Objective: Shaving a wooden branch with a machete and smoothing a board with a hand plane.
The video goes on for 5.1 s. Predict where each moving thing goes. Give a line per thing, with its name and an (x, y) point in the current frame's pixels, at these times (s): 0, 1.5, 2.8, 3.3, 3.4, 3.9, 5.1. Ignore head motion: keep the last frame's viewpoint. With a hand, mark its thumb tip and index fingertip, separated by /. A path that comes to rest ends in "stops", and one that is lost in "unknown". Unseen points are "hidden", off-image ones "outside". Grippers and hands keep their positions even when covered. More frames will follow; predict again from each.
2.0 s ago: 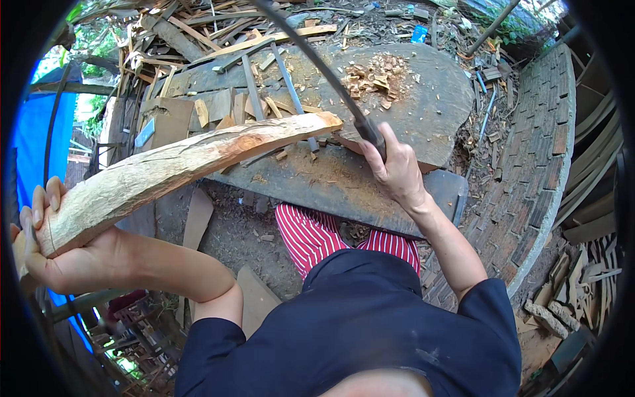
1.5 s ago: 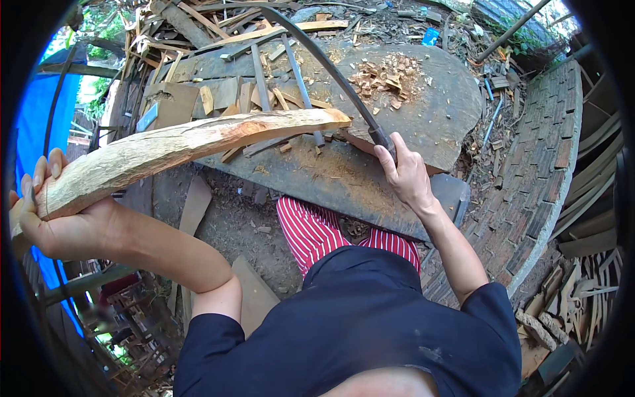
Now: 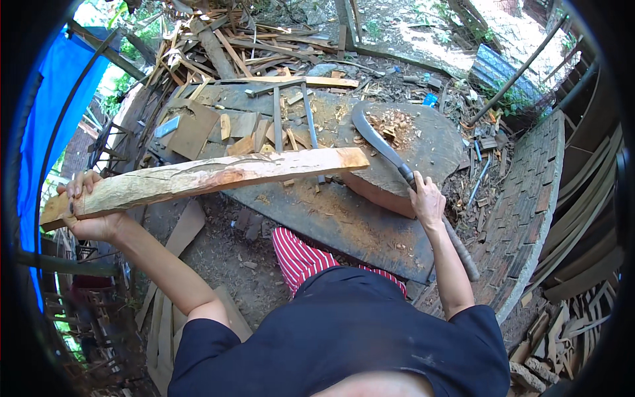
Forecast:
curved wooden plank: (208, 176) (341, 199) (272, 190) (209, 164) (222, 146) (232, 129) (240, 127)
long-handled curved machete: (405, 173) (404, 172) (404, 172) (403, 170) (405, 166) (336, 167) (287, 172)
left hand: (66, 211)/(62, 187) (249, 194)/(276, 177) (242, 163)/(264, 142) (85, 152)/(99, 132) (97, 141)/(111, 122) (78, 132)/(104, 102) (67, 125)/(94, 99)
right hand: (409, 187)/(417, 176) (496, 198)/(478, 197) (341, 143)/(338, 128) (402, 177)/(411, 169) (403, 175)/(411, 171) (349, 207)/(347, 169) (328, 219)/(319, 177)

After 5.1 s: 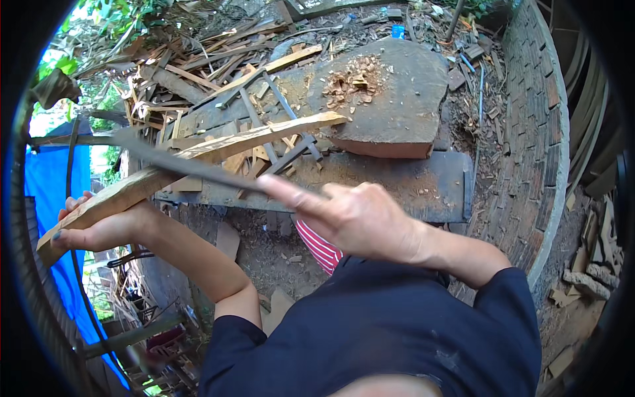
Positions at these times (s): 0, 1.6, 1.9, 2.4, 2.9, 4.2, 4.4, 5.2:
curved wooden plank: (193, 159) (202, 146) (201, 156) (205, 147) (202, 148) (189, 157) (182, 170) (182, 168)
long-handled curved machete: (243, 184) (361, 144) (332, 141) (355, 140) (338, 145) (289, 149) (350, 138) (360, 137)
left hand: (58, 246)/(67, 212) (54, 238)/(60, 207) (52, 247)/(60, 211) (44, 227)/(55, 203) (46, 216)/(58, 200) (45, 234)/(57, 210) (60, 249)/(67, 221) (36, 254)/(46, 233)
right hand: (315, 206)/(281, 172) (363, 172)/(354, 142) (355, 177)/(344, 144) (370, 171)/(363, 141) (360, 175)/(348, 145) (332, 183)/(313, 145) (369, 166)/(360, 140) (375, 158)/(366, 133)

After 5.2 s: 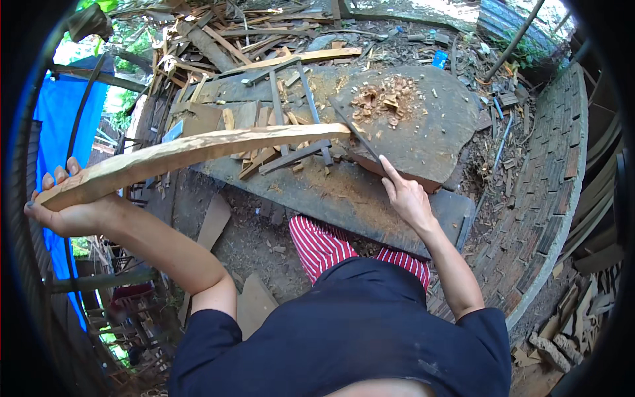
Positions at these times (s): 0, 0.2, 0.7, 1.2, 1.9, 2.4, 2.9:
curved wooden plank: (193, 149) (191, 149) (194, 165) (207, 173) (215, 164) (222, 160) (229, 159)
long-handled curved machete: (377, 159) (287, 152) (315, 158) (328, 164) (298, 166) (347, 150) (376, 148)
left hand: (30, 209)/(44, 187) (25, 226)/(36, 191) (39, 271)/(34, 227) (50, 304)/(36, 259) unknown
right hand: (386, 183)/(384, 155) (316, 194)/(301, 153) (344, 202)/(334, 159) (358, 210)/(348, 168) (345, 210)/(335, 169) (371, 190)/(367, 160) (381, 175)/(374, 149)

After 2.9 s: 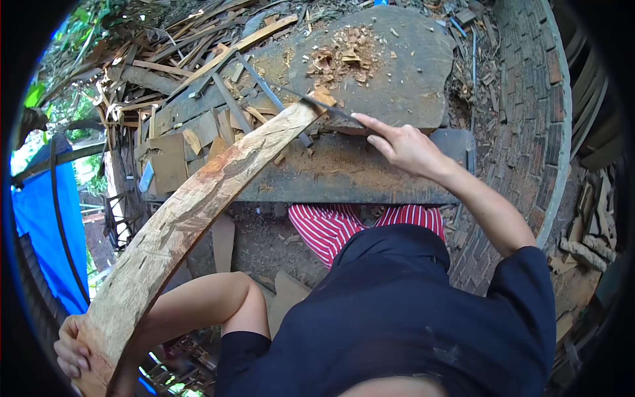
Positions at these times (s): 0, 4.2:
long-handled curved machete: (347, 117) (343, 130)

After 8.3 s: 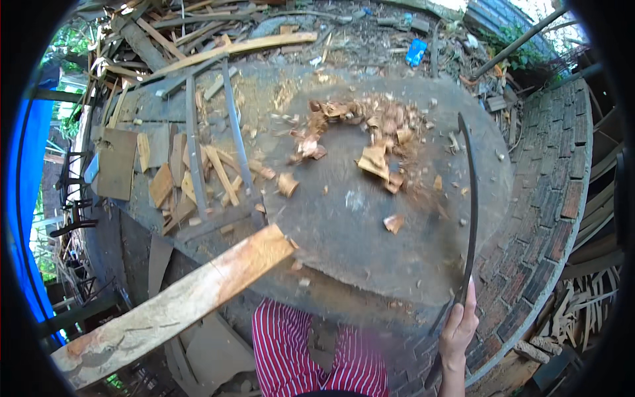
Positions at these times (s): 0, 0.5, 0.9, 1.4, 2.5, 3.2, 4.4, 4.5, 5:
curved wooden plank: hidden (146, 325) (113, 368) (130, 339) outside (149, 334) (130, 316) (129, 315) (88, 294)
long-handled curved machete: (468, 268) (441, 265) (475, 249) (356, 206) hidden hidden hidden hidden hidden
right hand: (459, 304)/(470, 279) (436, 301)/(452, 271) (468, 273)/(486, 242) (375, 237)/(375, 197) (264, 321)/(218, 312) (171, 328)/(183, 319) (117, 277)/(113, 271) (117, 276)/(113, 271) (102, 271)/(101, 266)

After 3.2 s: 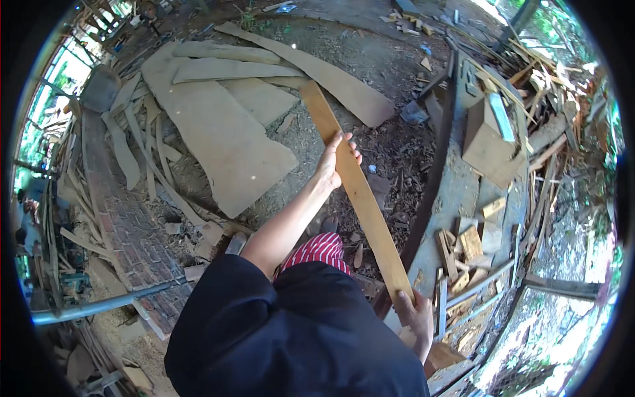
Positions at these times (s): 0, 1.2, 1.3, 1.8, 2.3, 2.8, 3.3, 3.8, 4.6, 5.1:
curved wooden plank: (359, 194) (323, 73) (321, 69) outside (365, 12) outside outside outside outside outside
left hand: (340, 131)/(351, 136) (297, 63)/(303, 65) (297, 59)/(302, 60) outside outside outside outside outside outside outside
right hand: (402, 292)/(402, 297) (397, 103)/(401, 93) (394, 98)/(398, 88) (388, 51)/(392, 50) (394, 27)/(401, 29) (400, 5)/(407, 8) outside outside outside outside

